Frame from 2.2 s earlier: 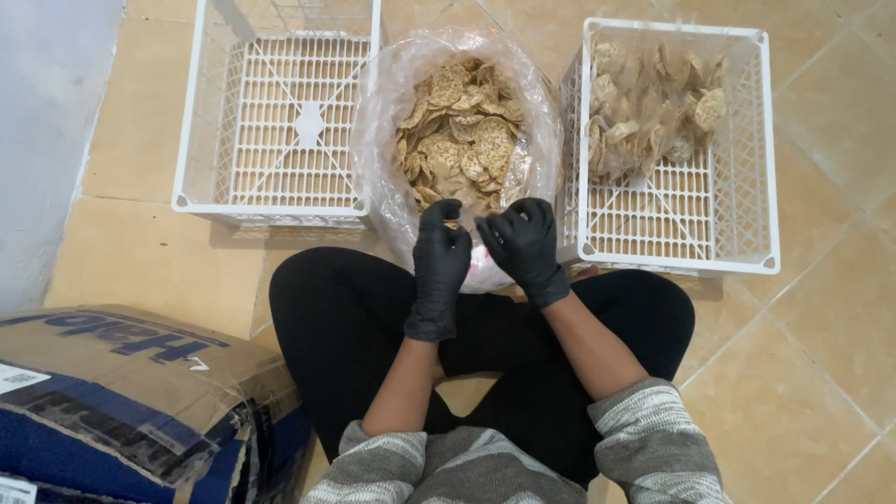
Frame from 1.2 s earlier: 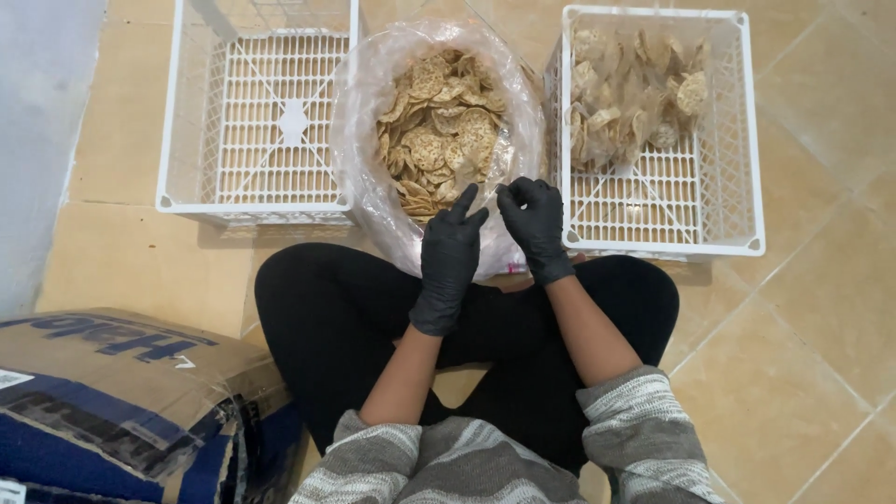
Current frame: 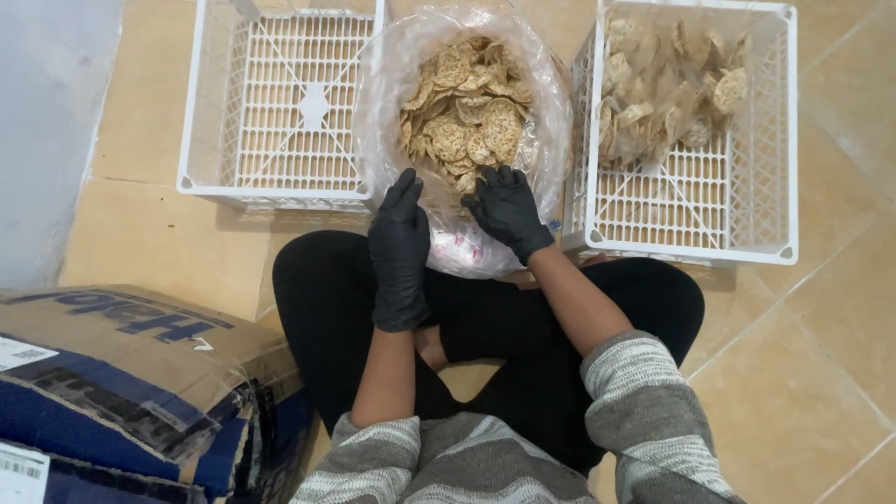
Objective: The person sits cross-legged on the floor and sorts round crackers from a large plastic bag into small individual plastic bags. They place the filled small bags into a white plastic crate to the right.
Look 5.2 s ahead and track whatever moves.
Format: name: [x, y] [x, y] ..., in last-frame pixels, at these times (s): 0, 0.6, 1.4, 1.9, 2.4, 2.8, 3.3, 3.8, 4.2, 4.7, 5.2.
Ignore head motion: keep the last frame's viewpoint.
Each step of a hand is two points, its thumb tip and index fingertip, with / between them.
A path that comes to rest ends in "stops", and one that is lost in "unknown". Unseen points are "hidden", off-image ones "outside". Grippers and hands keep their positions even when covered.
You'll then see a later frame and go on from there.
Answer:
small clear plastic bag: [440, 200] [448, 199] [463, 223] [473, 224] [466, 192] [464, 195] [455, 201] [396, 198] [381, 205] stops
round cracker: hidden [475, 180] [474, 210] [478, 218] [472, 203] [469, 193] [458, 198] [436, 179] stops
left hand: [417, 210]/[423, 182] [430, 211]/[438, 184] [442, 208]/[450, 186] [453, 207]/[461, 182] [481, 217]/[490, 193] [457, 211]/[459, 185] [437, 205]/[444, 182] [366, 208]/[365, 178] [359, 215]/[352, 186] [351, 209]/[339, 182] [357, 209]/[345, 184]
right hand: [466, 199]/[476, 179] [478, 173]/[481, 153] [509, 205]/[497, 200] [494, 224]/[477, 211] [477, 232]/[471, 208] [473, 237]/[461, 217] [456, 238]/[458, 226] [507, 174]/[510, 146] [488, 157]/[490, 111] [492, 145]/[504, 96] [490, 147]/[500, 121]

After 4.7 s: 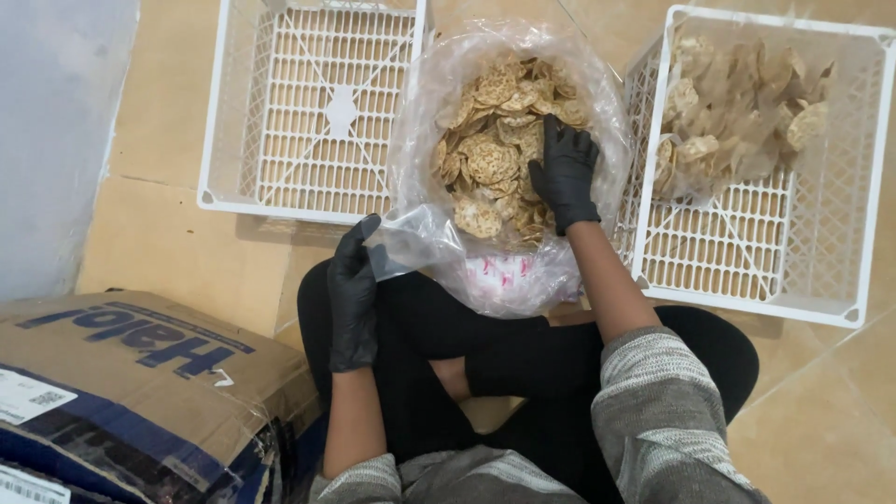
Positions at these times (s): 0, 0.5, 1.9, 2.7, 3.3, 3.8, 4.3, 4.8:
small clear plastic bag: [416, 241] [416, 243] [511, 295] [523, 289] [550, 278] [554, 293] [548, 299] [515, 349]
round cracker: hidden [536, 140] [507, 310] [526, 284] [538, 267] [555, 280] [542, 287] [487, 335]
left hand: [381, 245]/[370, 215] [389, 245]/[376, 217] [493, 299]/[500, 258] [507, 308]/[532, 283] [496, 289]/[473, 250] [487, 273]/[491, 250] [483, 274]/[491, 254] [464, 289]/[483, 275]
right hand: [532, 166]/[550, 115] [528, 166]/[542, 139] [528, 319]/[534, 314] [515, 284]/[519, 275] [555, 268]/[573, 255] [574, 283]/[590, 276] [575, 295]/[590, 286] [547, 346]/[545, 329]

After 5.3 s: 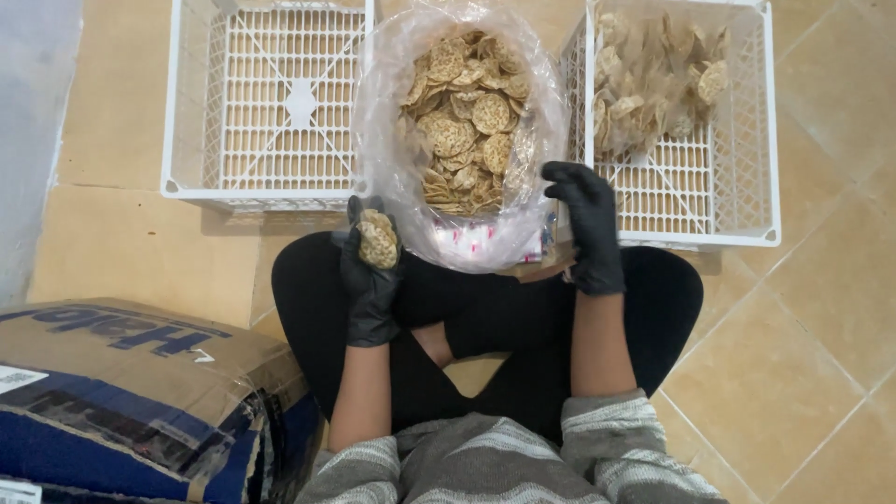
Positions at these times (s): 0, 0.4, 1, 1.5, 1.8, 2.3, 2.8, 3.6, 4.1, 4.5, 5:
small clear plastic bag: [384, 217] [409, 211] [444, 224] [462, 239] [468, 253] [449, 250] [455, 258] [450, 238] [395, 215] [337, 153] [343, 168]
round cracker: [377, 239] [394, 237] [424, 247] [433, 259] [435, 266] [428, 269] [439, 275] hidden hidden hidden hidden
round cracker: [497, 153] [493, 153] [555, 167] [508, 214] [472, 242] [453, 243] [460, 252] [436, 254] [393, 236] [343, 180] [347, 192]
left hand: [351, 221]/[366, 210] [366, 220]/[375, 202] [399, 232]/[407, 207] [412, 242]/[425, 216] [417, 245]/[431, 217] [417, 235]/[434, 215] [436, 252]/[444, 231] [423, 247]/[441, 240] [370, 223]/[396, 212] [316, 163]/[346, 152] [328, 178]/[359, 170]
right hand: [551, 176]/[543, 169] [475, 193]/[480, 171] [566, 199]/[568, 176] [536, 211]/[529, 203] [503, 232]/[488, 226] [477, 228]/[464, 217] [480, 226]/[475, 218] [498, 218]/[504, 201] [508, 176]/[504, 166] [474, 215]/[480, 194] [474, 198]/[480, 175]

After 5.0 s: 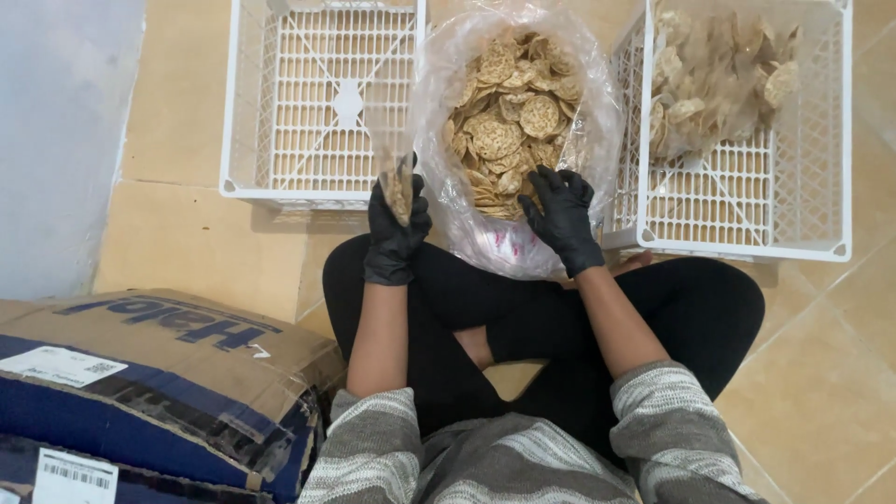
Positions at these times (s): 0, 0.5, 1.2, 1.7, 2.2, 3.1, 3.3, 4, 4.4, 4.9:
small clear plastic bag: [395, 168] [415, 172] [447, 188] [461, 205] [483, 214] [467, 224] [468, 224] [457, 181] [440, 175] [438, 171]
round cracker: [398, 192] [414, 192] [435, 212] [444, 226] [457, 224] hidden hidden hidden hidden hidden
round cracker: hidden [528, 198] [572, 179] [529, 234] [502, 216] [464, 226] [465, 225] [448, 202] [437, 193] hidden
left hand: [379, 177]/[410, 170] [398, 171]/[426, 173] [431, 185]/[432, 205] [443, 187]/[451, 206] [456, 202]/[471, 194] [457, 194]/[472, 194] [457, 192]/[471, 194] [431, 185]/[446, 196] [414, 175]/[443, 187] [406, 175]/[441, 183]
right hand: [523, 200]/[529, 176] [544, 202]/[530, 187] [600, 183]/[599, 181] [567, 222]/[570, 210] [499, 232]/[504, 237] [469, 234]/[475, 232] [474, 235]/[483, 234] [530, 188]/[542, 151] [539, 228]/[536, 192] [530, 220]/[534, 206]

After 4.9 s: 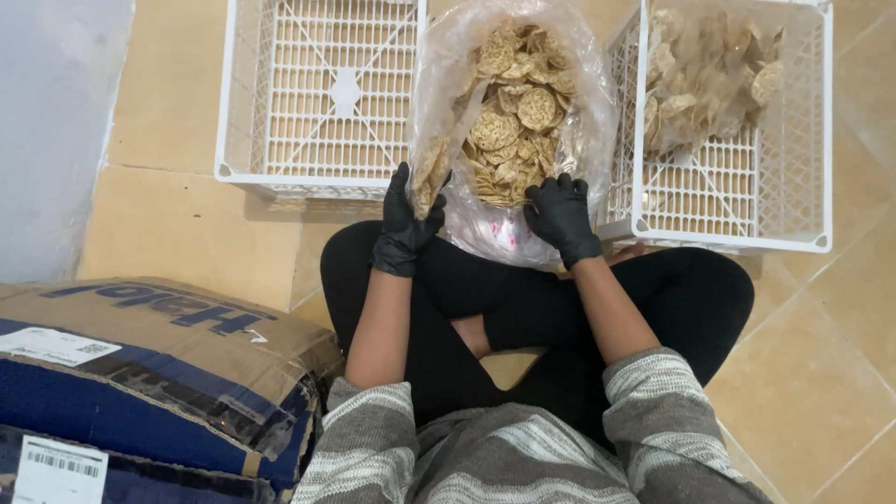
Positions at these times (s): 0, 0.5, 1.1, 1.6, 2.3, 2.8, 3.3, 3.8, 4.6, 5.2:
round cracker: hidden hidden [523, 190] [514, 203] [512, 223] [515, 216] hidden hidden [512, 197] [512, 197]
right hand: [526, 210]/[530, 196] [528, 207]/[528, 197] [533, 182]/[545, 183] [525, 197]/[522, 174] [510, 226]/[515, 206] [514, 213]/[527, 208] [516, 211]/[529, 206] [518, 206]/[526, 200] [529, 188]/[528, 177] [530, 190]/[526, 167]

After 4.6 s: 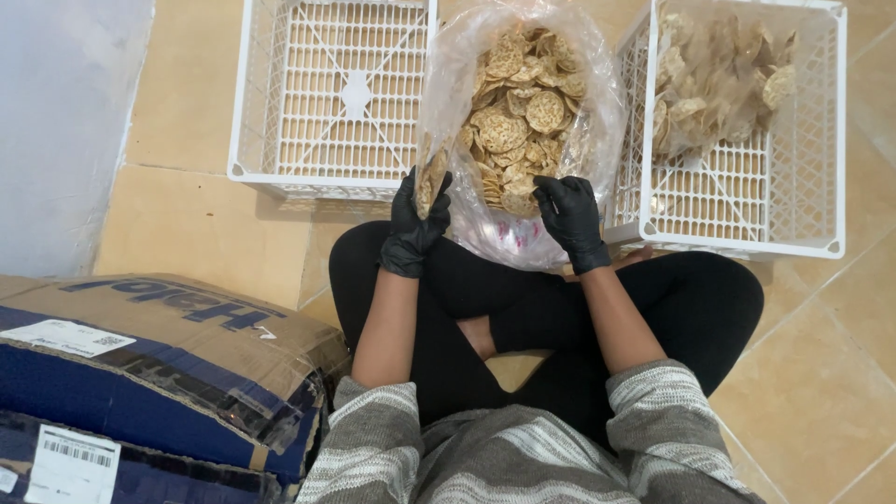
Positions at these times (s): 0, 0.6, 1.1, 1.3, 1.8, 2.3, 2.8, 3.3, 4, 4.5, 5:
small clear plastic bag: [433, 169] [433, 171] [433, 170] [433, 169] [434, 170] [436, 166] [460, 169] [493, 180] [498, 189] [476, 174] [449, 169]
round cracker: [521, 182] [523, 177] [521, 182] [522, 183] [528, 185] [530, 186] [562, 159] [601, 142] [518, 173] [469, 178] [446, 180]
left hand: [415, 173]/[439, 169] [417, 171]/[442, 169] [417, 171]/[442, 169] [417, 171]/[441, 169] [418, 170]/[443, 169] [418, 169]/[445, 169] [435, 169]/[455, 170] [459, 175]/[472, 170] [474, 187]/[478, 184] [447, 171]/[465, 174] [430, 171]/[451, 178]
right hand: [537, 191]/[536, 181] [538, 193]/[534, 171] [540, 194]/[534, 176] [538, 193]/[538, 181] [536, 194]/[540, 188] [537, 196]/[541, 189] [575, 163]/[587, 147] [619, 137]/[637, 109] [541, 176]/[540, 151] [575, 139]/[573, 123] [547, 182]/[544, 163]

